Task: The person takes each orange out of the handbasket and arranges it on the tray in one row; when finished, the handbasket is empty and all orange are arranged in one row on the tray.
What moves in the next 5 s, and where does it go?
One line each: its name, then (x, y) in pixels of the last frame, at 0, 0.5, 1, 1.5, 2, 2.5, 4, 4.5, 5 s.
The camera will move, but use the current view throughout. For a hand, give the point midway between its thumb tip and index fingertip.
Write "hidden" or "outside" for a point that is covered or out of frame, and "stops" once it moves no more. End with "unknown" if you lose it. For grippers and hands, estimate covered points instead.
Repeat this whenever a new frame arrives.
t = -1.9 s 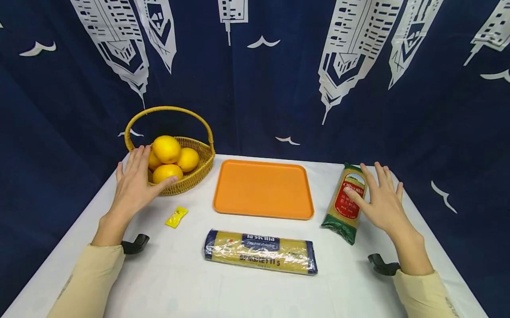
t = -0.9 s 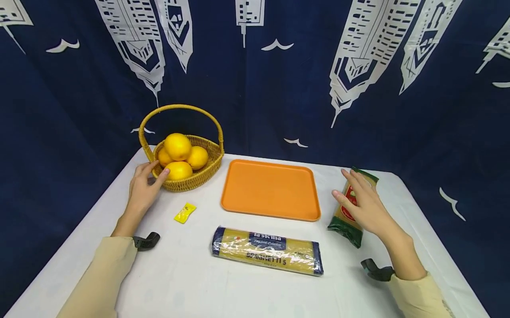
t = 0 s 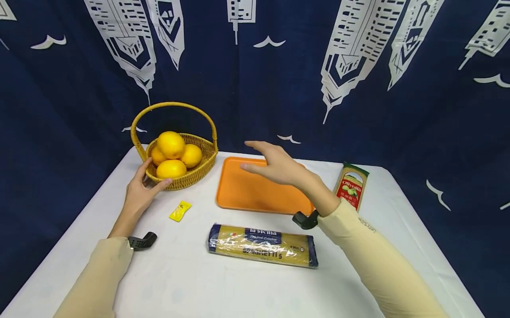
orange: (171, 145) (171, 145) (171, 145) (170, 143) (177, 144) (206, 154) (238, 162) stops
right hand: (249, 154) (208, 145) (187, 142) (174, 141) (180, 142) (208, 150) (246, 148) (238, 155) (205, 160)

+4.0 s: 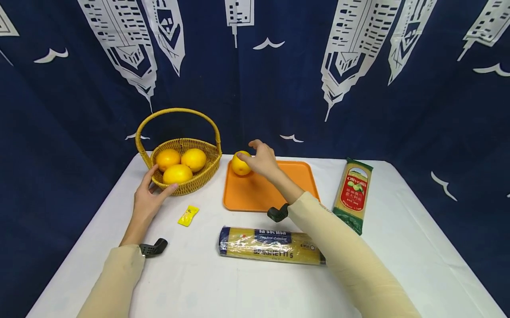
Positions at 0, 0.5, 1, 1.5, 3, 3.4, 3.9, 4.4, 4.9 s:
orange: (178, 175) (178, 175) (178, 175) (178, 175) (191, 165) (216, 158) (250, 150) (263, 159) (259, 163)
right hand: (249, 150) (242, 157) (209, 163) (186, 164) (197, 163) (221, 151) (256, 144) (269, 154) (265, 158)

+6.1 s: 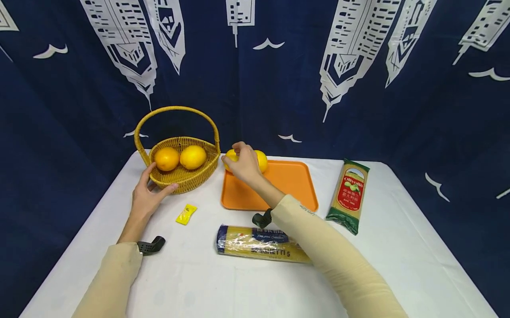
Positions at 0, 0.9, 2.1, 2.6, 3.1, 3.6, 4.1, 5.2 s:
orange: (193, 157) (192, 158) (186, 163) (183, 164) (192, 159) (235, 155) (271, 154) (278, 164)
right hand: (233, 153) (200, 158) (189, 162) (189, 161) (198, 157) (240, 152) (275, 154) (283, 162)

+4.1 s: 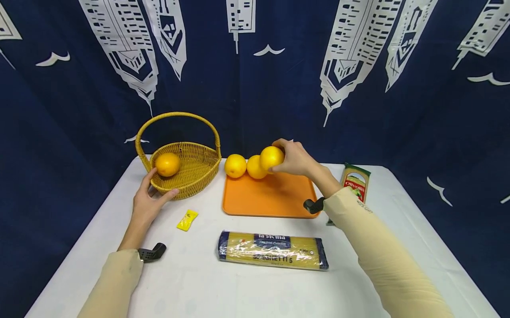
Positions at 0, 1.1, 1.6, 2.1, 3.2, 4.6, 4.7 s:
orange: (273, 159) (279, 169) stops
right hand: (276, 158) (284, 167) (272, 161) (248, 160) (203, 160) (169, 162) (169, 164)

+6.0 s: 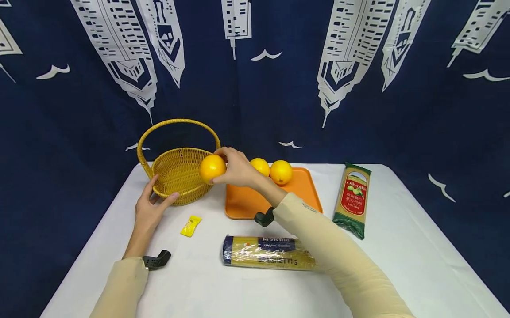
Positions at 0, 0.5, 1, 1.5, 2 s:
darker orange: (213, 169) (268, 157) (302, 164) (303, 171) (304, 170)
right hand: (219, 167) (274, 156) (308, 163) (307, 169) (313, 170)

